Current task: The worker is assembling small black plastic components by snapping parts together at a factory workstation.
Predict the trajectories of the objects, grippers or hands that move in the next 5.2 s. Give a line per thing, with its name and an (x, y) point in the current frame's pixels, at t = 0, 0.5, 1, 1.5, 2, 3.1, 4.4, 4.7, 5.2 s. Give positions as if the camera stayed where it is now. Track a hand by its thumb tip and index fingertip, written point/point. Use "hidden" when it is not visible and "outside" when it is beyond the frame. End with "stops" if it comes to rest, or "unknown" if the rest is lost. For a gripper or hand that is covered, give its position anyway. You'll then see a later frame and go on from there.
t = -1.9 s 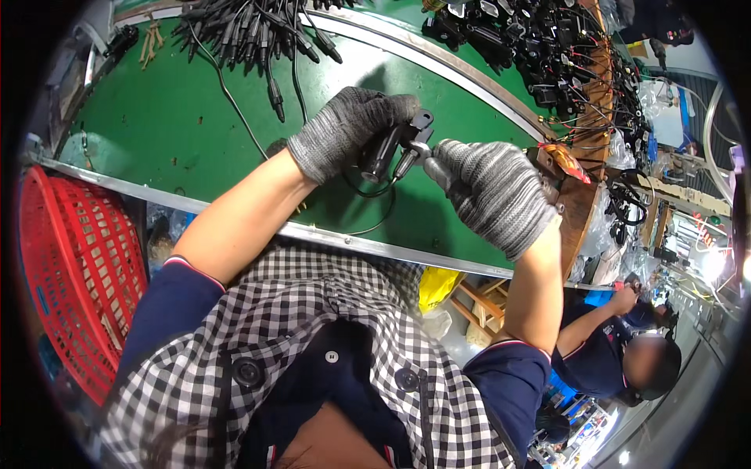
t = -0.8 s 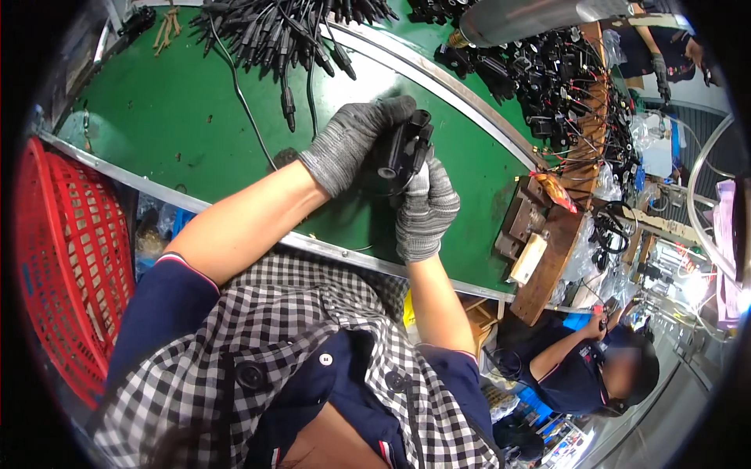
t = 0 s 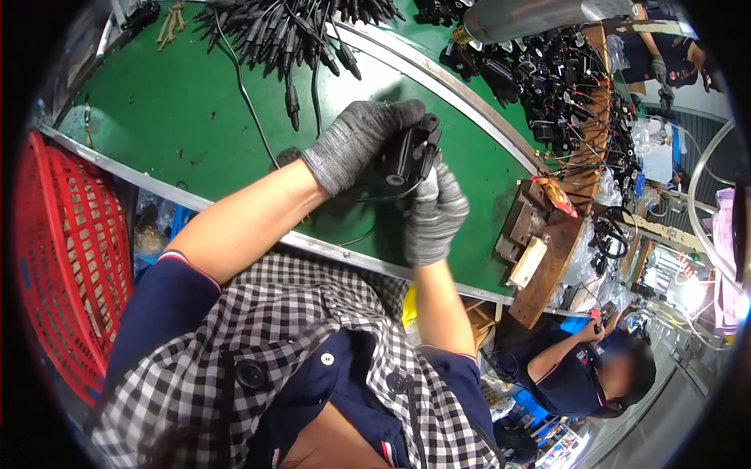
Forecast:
black plastic housing with cable: (411, 150) (407, 154) (401, 134) (413, 151) (418, 143) (413, 152) (413, 142) (406, 138) (416, 154)
small metal wrench: (429, 176) (455, 164) (431, 143) (445, 161) (439, 176) (450, 168) (431, 170) (443, 174) (442, 170)
left hand: (413, 101)/(419, 98) (422, 109)/(429, 127) (403, 100)/(411, 112) (423, 115)/(425, 128) (414, 98)/(422, 108) (428, 112)/(427, 134) (420, 92)/(431, 118) (427, 95)/(436, 126) (430, 126)/(413, 130)
right hand: (423, 164)/(424, 165) (466, 169)/(485, 172) (426, 145)/(426, 160) (457, 170)/(470, 174) (442, 160)/(431, 160) (458, 179)/(467, 172) (413, 148)/(411, 162) (445, 180)/(456, 186) (423, 168)/(431, 175)

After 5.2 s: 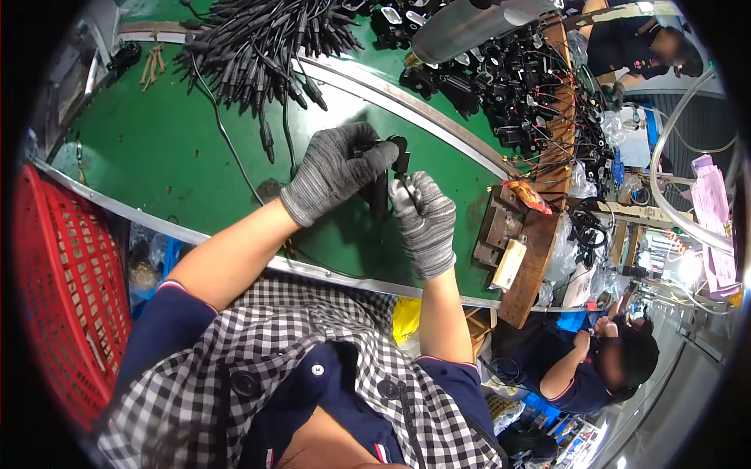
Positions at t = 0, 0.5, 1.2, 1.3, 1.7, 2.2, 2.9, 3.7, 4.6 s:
black plastic housing with cable: (384, 176) (383, 178) (384, 189) (382, 193) (382, 188) (381, 169) (378, 175) (382, 191) (376, 176)
small metal wrench: (410, 189) (430, 179) (431, 215) (423, 205) (416, 197) (394, 193) (403, 176) (404, 198) (401, 175)
left hand: (393, 149)/(380, 154) (390, 146)/(380, 159) (402, 150)/(375, 174) (405, 152)/(376, 184) (397, 147)/(371, 179) (375, 128)/(378, 140) (389, 130)/(374, 159) (398, 151)/(382, 167) (385, 128)/(366, 148)
right hand: (391, 188)/(400, 194) (411, 187)/(414, 194) (436, 218)/(446, 215) (430, 217)/(443, 216) (424, 204)/(437, 203) (389, 185)/(378, 201) (406, 186)/(422, 194) (410, 201)/(427, 197) (389, 177)/(394, 184)

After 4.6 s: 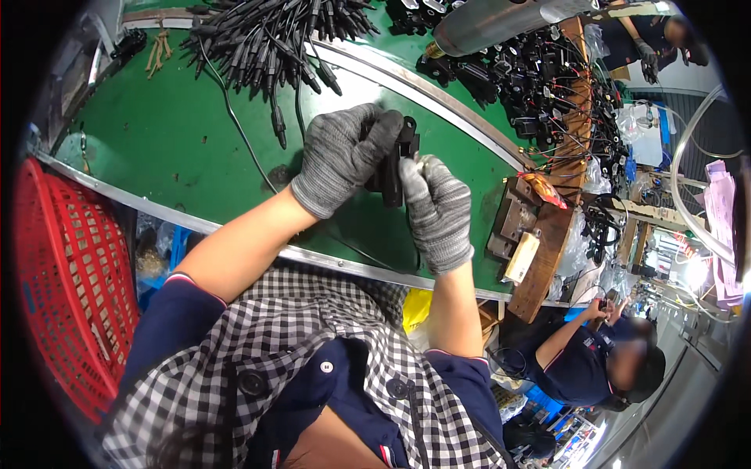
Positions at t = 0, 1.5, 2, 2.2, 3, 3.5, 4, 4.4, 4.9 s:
small metal wrench: (419, 164) (411, 168) (417, 167) (420, 192) (387, 228) (392, 224) (420, 179) hidden hidden
left hand: (405, 116)/(384, 135) (399, 125)/(378, 132) (396, 124)/(374, 128) (400, 118)/(380, 124) (406, 124)/(389, 135) (406, 126)/(384, 137) (388, 125)/(387, 111) (398, 155)/(395, 152) (398, 169)/(396, 161)
right hand: (407, 166)/(411, 173) (394, 160)/(393, 174) (394, 165)/(386, 175) (420, 160)/(401, 176) (414, 166)/(399, 163) (409, 167)/(397, 161) (406, 175)/(403, 194) (612, 150)/(605, 147) (483, 76)/(495, 73)

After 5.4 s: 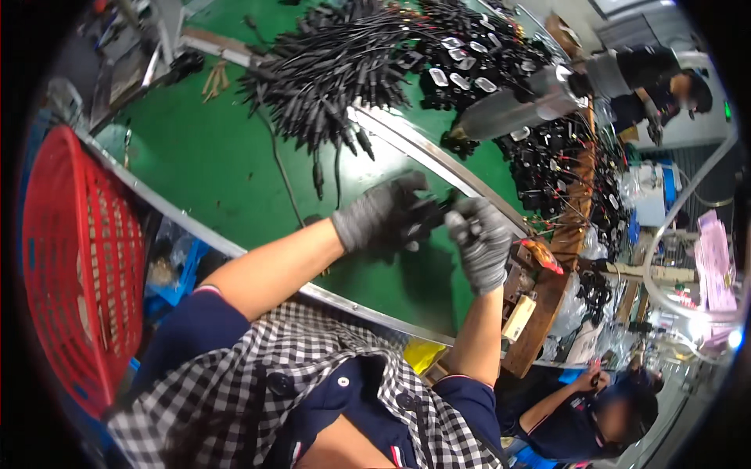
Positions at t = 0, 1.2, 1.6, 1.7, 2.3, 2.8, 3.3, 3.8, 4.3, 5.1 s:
small metal wrench: hidden (570, 350) (479, 312) (434, 283) (423, 262) (450, 261) (441, 264) (433, 275) (425, 285) hidden
black plastic housing: (420, 218) (396, 185) (415, 197) (415, 198) (411, 223) (403, 219) (409, 225) (413, 243) (413, 250) (415, 242)
black cable with plug: hidden (560, 258) (507, 264) (493, 266) (412, 272) (431, 279) (426, 293) (429, 283) (439, 307) (436, 296)
left hand: (424, 191)/(429, 206) (390, 150)/(406, 162) (416, 181)/(429, 176) (416, 183)/(427, 172) (426, 201)/(428, 189) (418, 171)/(415, 197) (421, 185)/(414, 195) (421, 214)/(421, 210) (409, 222)/(423, 209) (411, 217)/(421, 202)
right hand: (452, 211)/(464, 205) (584, 349)/(585, 343) (527, 288)/(517, 281) (453, 236)/(440, 231) (436, 228)/(435, 209) (429, 243)/(431, 236) (426, 244)/(438, 259) (431, 242)/(437, 260) (431, 227)/(424, 248) (418, 235)/(423, 244)

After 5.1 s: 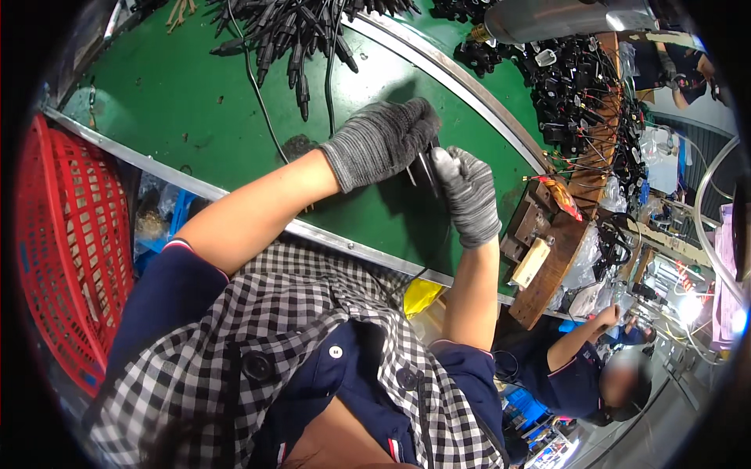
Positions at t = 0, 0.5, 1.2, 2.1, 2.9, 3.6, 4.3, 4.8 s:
left hand: (420, 138)/(433, 122) (433, 132)/(439, 119) (435, 127)/(437, 111) (431, 127)/(437, 118) (431, 124)/(442, 106) (431, 119)/(433, 96) (429, 110)/(432, 97) (429, 122)/(436, 100)
right hand: (428, 160)/(433, 172) (434, 161)/(440, 180) (452, 147)/(445, 171) (432, 161)/(439, 175) (452, 157)/(437, 172) (433, 160)/(437, 168) (455, 152)/(439, 175) (450, 152)/(434, 169)

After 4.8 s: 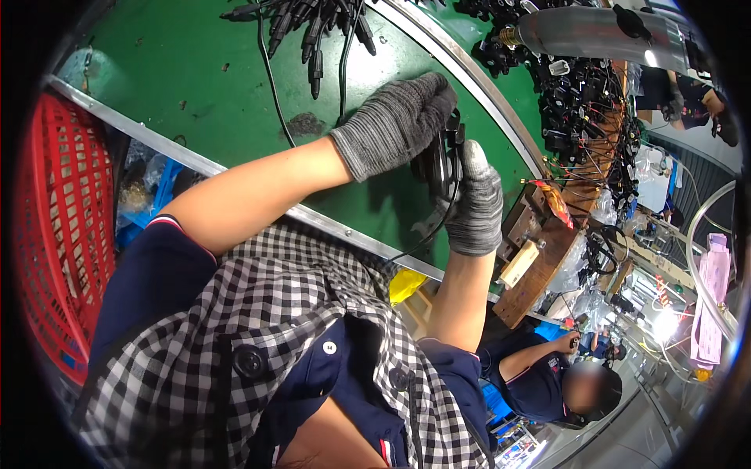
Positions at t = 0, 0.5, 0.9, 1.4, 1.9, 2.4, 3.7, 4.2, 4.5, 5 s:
small metal wrench: (432, 220) (432, 224) (431, 228) (450, 223) (470, 219) (489, 215) (442, 187) (431, 181) (434, 163) (444, 162)
black plastic housing: (440, 158) (440, 155) (440, 157) (437, 159) (441, 159) (443, 158) (413, 165) (407, 166) (422, 143) (417, 146)
black cable with plug: (445, 220) (455, 225) (460, 239) (449, 234) (449, 232) (457, 231) (384, 231) (374, 222) (391, 206) (384, 222)
left hand: (445, 116)/(453, 94) (452, 103)/(450, 95) (457, 109)/(450, 100) (455, 108)/(447, 99) (454, 116)/(449, 104) (462, 118)/(451, 118) (454, 132)/(434, 141) (443, 132)/(422, 142) (438, 90)/(436, 112) (442, 99)/(433, 125)
right hand: (461, 148)/(442, 163) (469, 142)/(453, 162) (467, 144)/(446, 155) (466, 151)/(449, 164) (465, 140)/(444, 160) (555, 208)/(537, 202) (451, 199)/(455, 201) (436, 192)/(451, 198) (432, 164)/(412, 172) (453, 169)/(465, 183)

